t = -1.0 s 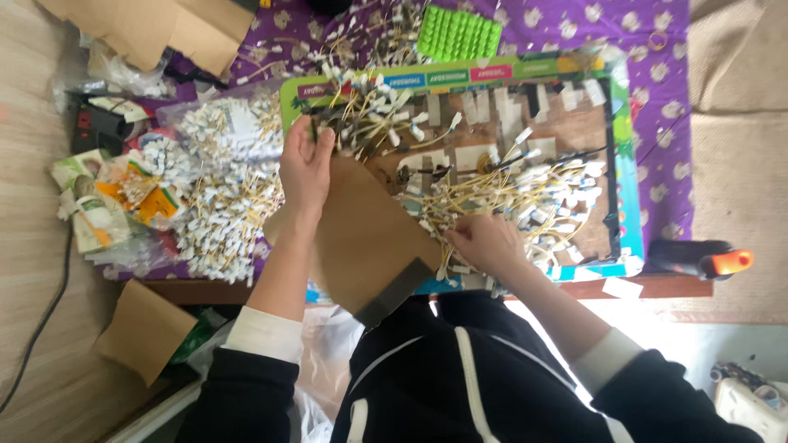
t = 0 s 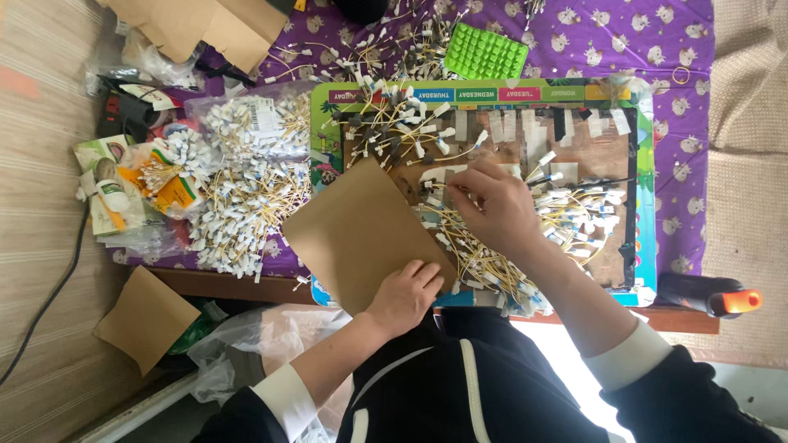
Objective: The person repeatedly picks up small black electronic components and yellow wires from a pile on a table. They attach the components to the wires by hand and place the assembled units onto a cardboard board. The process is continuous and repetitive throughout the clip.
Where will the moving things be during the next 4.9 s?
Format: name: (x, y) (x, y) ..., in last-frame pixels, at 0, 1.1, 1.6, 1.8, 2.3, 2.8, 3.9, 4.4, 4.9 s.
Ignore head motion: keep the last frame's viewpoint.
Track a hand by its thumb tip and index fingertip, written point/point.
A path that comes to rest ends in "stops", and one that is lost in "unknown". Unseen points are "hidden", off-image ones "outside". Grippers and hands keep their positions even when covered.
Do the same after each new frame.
yellow wire with white connectors: (443, 185) (451, 188) (451, 188) (454, 188) (469, 180) (461, 196) (390, 126) hidden hidden
yellow wire with white connectors: hidden hidden hidden hidden hidden hidden hidden (506, 217) (446, 179)
small dark foam piece: hidden (453, 194) (453, 192) (454, 190) (459, 179) (464, 197) hidden hidden hidden
left hand: (428, 295)/(438, 279) (448, 203)/(425, 204) (448, 196)/(425, 204) (451, 185)/(425, 199) (416, 162)/(464, 189) (467, 207)/(470, 187) (398, 122)/(398, 112) (421, 297)/(432, 275) (422, 289)/(422, 284)
right hand: (451, 188)/(453, 183) (468, 196)/(461, 181) (469, 196)/(464, 182) (471, 193)/(468, 185) (481, 193)/(479, 185) (484, 203)/(484, 195) (509, 185)/(508, 179) (493, 220)/(497, 220) (456, 184)/(455, 176)

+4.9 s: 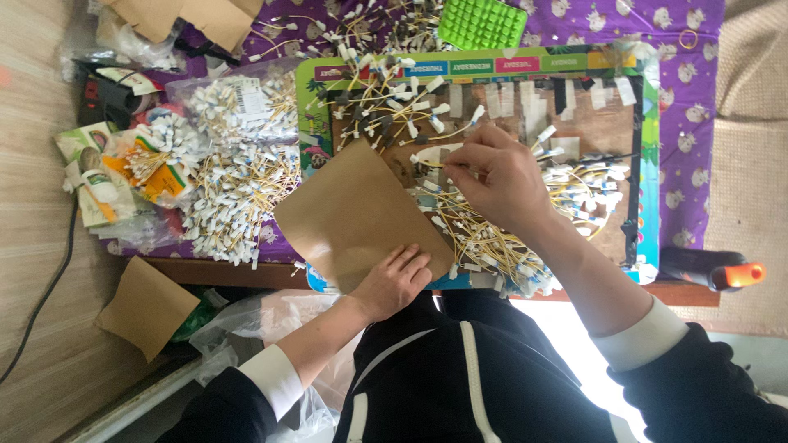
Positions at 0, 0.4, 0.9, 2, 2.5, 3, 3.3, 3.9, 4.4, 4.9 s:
brown cardboard sheet with dark foam strip: (357, 219) (357, 219) (357, 219) (357, 219) (357, 219) (357, 219) (357, 219) (357, 219) (357, 219) (375, 224)
yellow wire with white connectors: (441, 165) (439, 165) (438, 168) (444, 174) (460, 194) (453, 177) (453, 192) (465, 210) (379, 94) hidden
small dark foam piece: hidden hidden (379, 161) (445, 175) (455, 199) (451, 186) (457, 191) hidden hidden hidden
left hand: (420, 279)/(420, 273) (436, 278)/(421, 259) (395, 173)/(382, 172) (439, 180)/(438, 194) (437, 176)/(459, 179) (421, 166)/(441, 155) (451, 207)/(457, 168) (457, 224)/(472, 198) (370, 111)/(378, 82) (357, 189)/(327, 163)
right hand: (451, 170)/(450, 161) (447, 170)/(446, 163) (450, 174)/(450, 161) (460, 176)/(461, 166) (478, 191)/(473, 184) (474, 198)/(472, 191) (476, 198)/(476, 192) (475, 211)/(459, 220) (496, 177)/(504, 141) (486, 236)/(481, 232)

